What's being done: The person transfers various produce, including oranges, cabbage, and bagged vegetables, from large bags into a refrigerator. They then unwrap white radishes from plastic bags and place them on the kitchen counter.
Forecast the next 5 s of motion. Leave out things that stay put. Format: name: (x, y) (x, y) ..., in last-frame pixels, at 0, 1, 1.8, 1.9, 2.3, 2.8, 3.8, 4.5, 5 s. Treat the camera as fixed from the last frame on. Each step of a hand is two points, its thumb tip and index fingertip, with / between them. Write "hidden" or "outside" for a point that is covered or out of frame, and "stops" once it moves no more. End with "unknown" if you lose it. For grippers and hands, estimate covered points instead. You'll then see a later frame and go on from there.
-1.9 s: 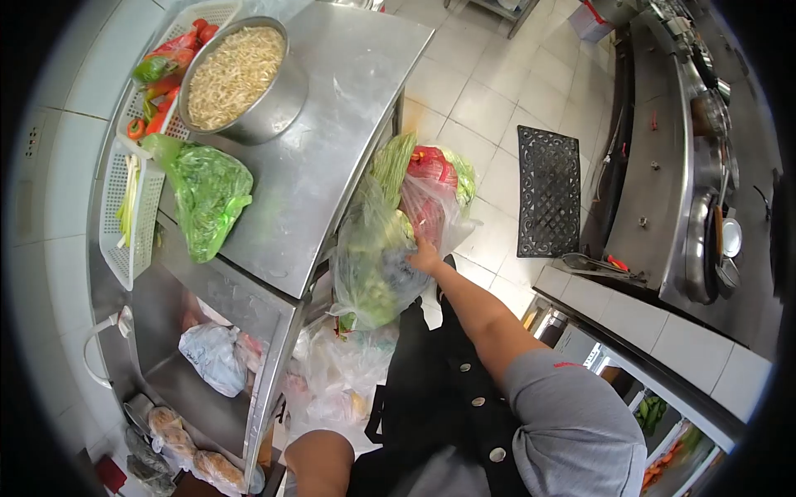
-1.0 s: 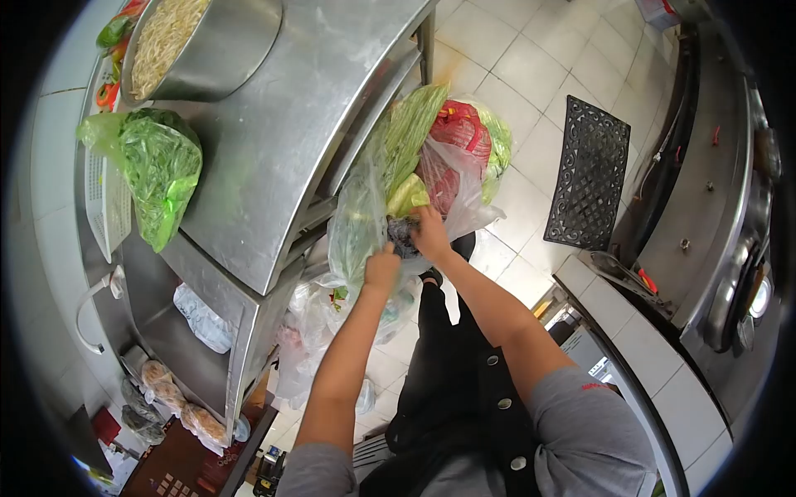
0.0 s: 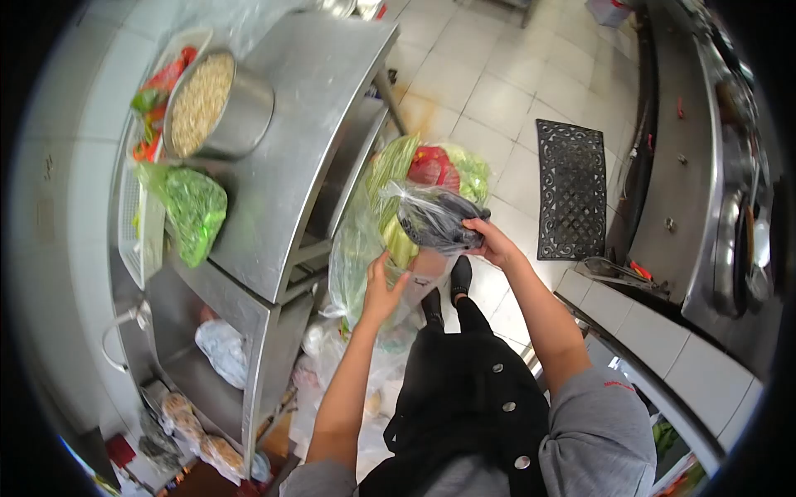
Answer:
bag of purple eggplants: (438, 217) (587, 420) (625, 474) (626, 471) (630, 453) hidden hidden hidden hidden
large clear plastic produce bag: (363, 255) hidden hidden hidden (392, 264) (392, 264) (392, 264) (375, 259) (356, 254)
left hand: (407, 281)/(388, 257) (589, 424)/(598, 410) (606, 493)/(626, 477) (604, 486)/(619, 472) (592, 443)/(595, 435) (557, 423)/(559, 412) (434, 377)/(435, 363) (422, 272)/(421, 262) (379, 306)/(377, 304)
right hand: (466, 223)/(459, 223) (610, 474)/(612, 448) (620, 493)/(623, 487) (625, 491)/(629, 485) (639, 476)/(640, 470) (634, 458)/(641, 460) unknown

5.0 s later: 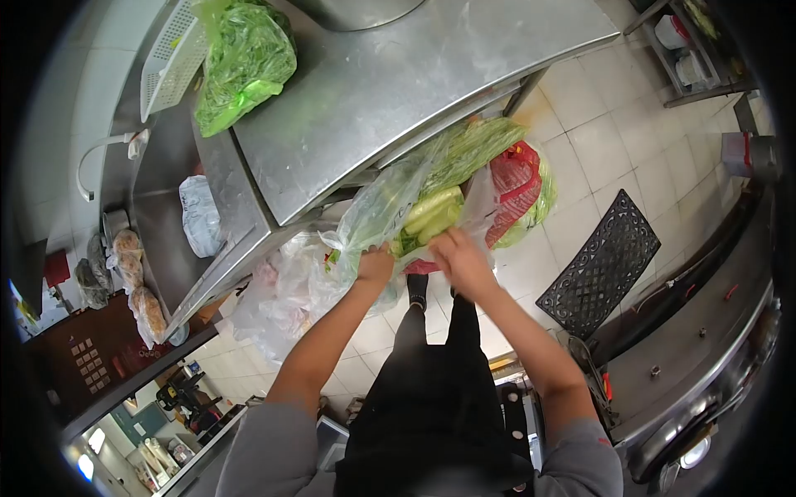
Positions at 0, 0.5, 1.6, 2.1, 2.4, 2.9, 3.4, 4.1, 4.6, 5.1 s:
large clear plastic produce bag: (398, 209) (393, 211) (392, 222) (394, 227) (388, 219) (380, 219) (380, 223) (393, 214) hidden hidden
bag of light green bok choy: (369, 240) (369, 240) (369, 240) (369, 240) (369, 240) (369, 240) (380, 247) (541, 250) outside hidden
left hand: (384, 268)/(383, 263) (390, 270)/(390, 265) (398, 272)/(400, 266) (408, 264)/(406, 263) (390, 259)/(392, 260) (366, 257)/(368, 261) (396, 282)/(395, 273) (362, 278)/(367, 249) (440, 348)/(462, 331) (466, 377)/(483, 363)
right hand: (434, 260)/(433, 249) (439, 222)/(436, 218) (407, 254)/(405, 248) (412, 255)/(415, 249) (424, 240)/(425, 236) (418, 233)/(416, 226) (385, 246)/(393, 242) (556, 301)/(560, 288) outside unknown

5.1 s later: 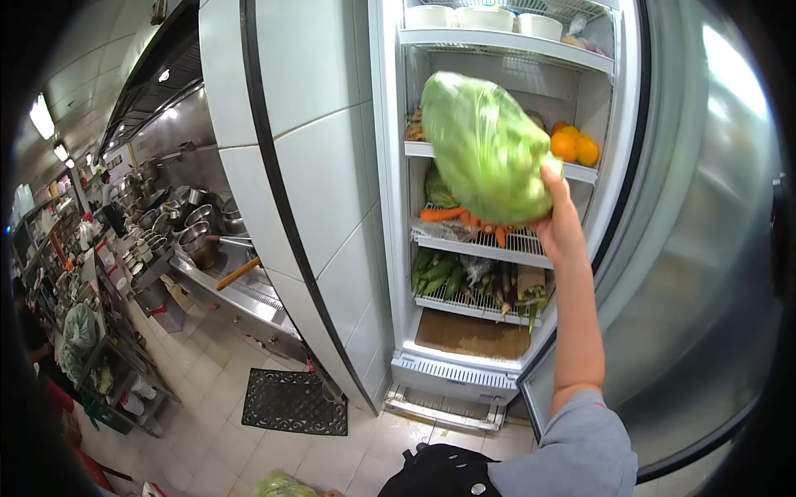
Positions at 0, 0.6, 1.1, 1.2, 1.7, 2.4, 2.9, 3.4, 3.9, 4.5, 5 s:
bag of light green bok choy: (489, 149) (484, 80) hidden hidden hidden hidden hidden hidden hidden hidden hidden
left hand: (343, 495)/(331, 490) (378, 482)/(368, 478) outside outside/(348, 490) unknown
right hand: (544, 170)/(536, 163) (473, 76)/(495, 85) (374, 265)/(362, 263) (365, 395)/(340, 382) outside outside outside outside outside outside unknown

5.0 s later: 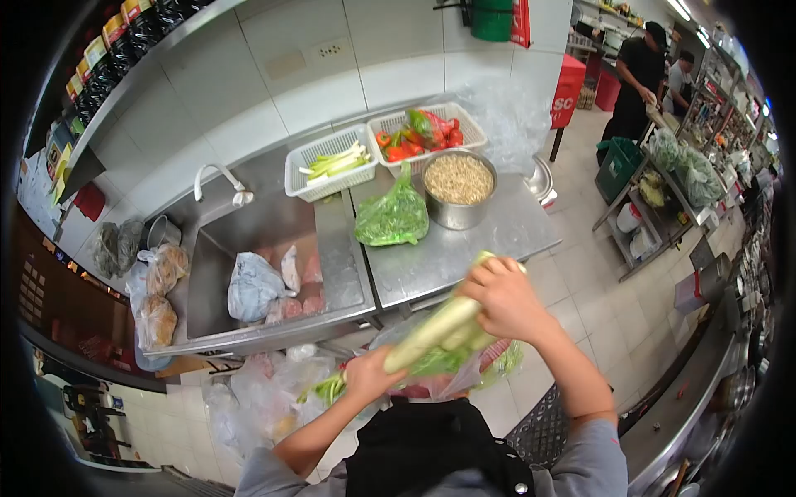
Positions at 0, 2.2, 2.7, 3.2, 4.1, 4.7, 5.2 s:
green plastic bag of white radishes: (445, 331) hidden hidden hidden (384, 223) stops
long white radish: (429, 333) hidden hidden hidden (359, 229) stops
steel pot of bean sprouts: (458, 188) (458, 188) (458, 188) (458, 188) (458, 188) (459, 186) (478, 179)

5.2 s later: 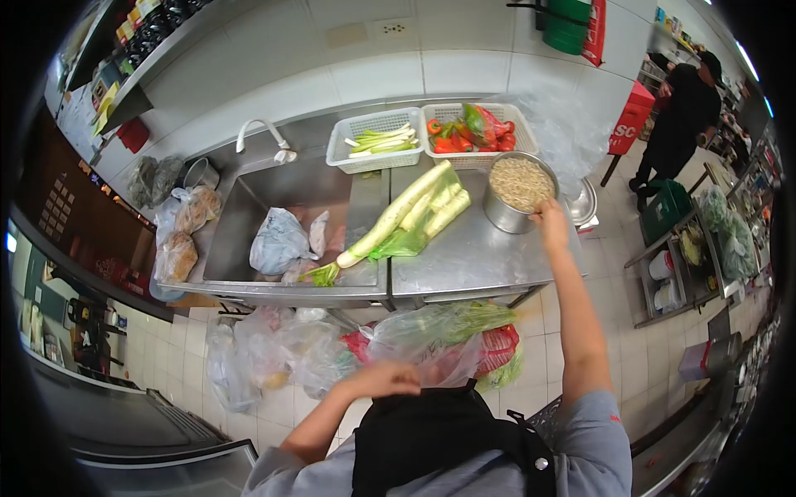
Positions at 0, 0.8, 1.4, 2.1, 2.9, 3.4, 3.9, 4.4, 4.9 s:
left hand: (415, 384)/(413, 379) (372, 247)/(370, 244) (365, 253)/(370, 242) (378, 264)/(377, 259) (388, 281)/(394, 271) (401, 280)/(401, 269) (395, 280)/(400, 269) (397, 273)/(407, 258) (389, 246)/(397, 233)
right hand: (532, 218)/(539, 212) (388, 256)/(389, 240) (365, 265)/(378, 258) (382, 268)/(394, 265) (400, 278)/(404, 275) (410, 276)/(412, 273) (402, 282)/(407, 274) (403, 280)/(409, 267) (413, 251)/(424, 251)

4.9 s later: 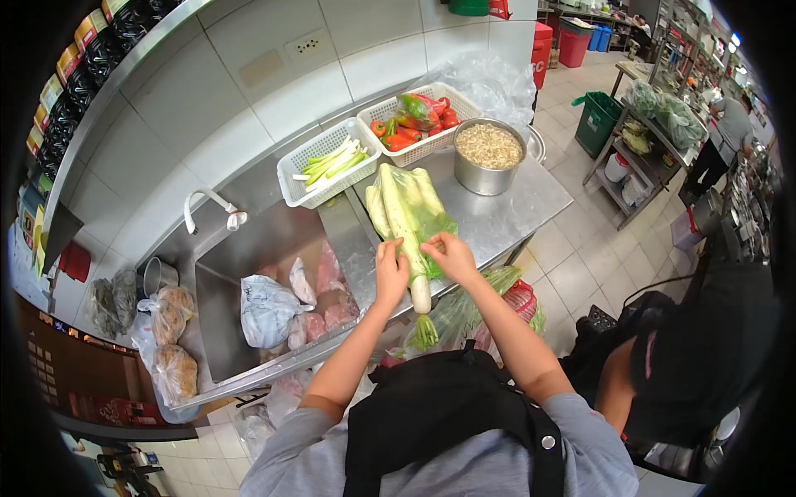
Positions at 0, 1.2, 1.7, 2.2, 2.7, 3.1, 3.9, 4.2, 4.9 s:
long white radish: (405, 236) (405, 236) (405, 236) (405, 236) (405, 236) (405, 236) (405, 236) (410, 233) (483, 263)
left hand: (401, 256)/(402, 241) (412, 247)/(418, 251) (408, 262)/(405, 255) (377, 262)/(376, 252) (443, 265)/(436, 253) (438, 252)/(434, 250) (409, 261)/(406, 260) (413, 250)/(394, 232) (457, 271)/(478, 243)
right hand: (425, 250)/(434, 246) (434, 241)/(438, 237) (444, 239)/(443, 237) (470, 215)/(470, 211) (450, 261)/(450, 251) (444, 251)/(450, 249) (453, 228)/(460, 227) (443, 285)/(458, 264) (536, 308)/(544, 297)

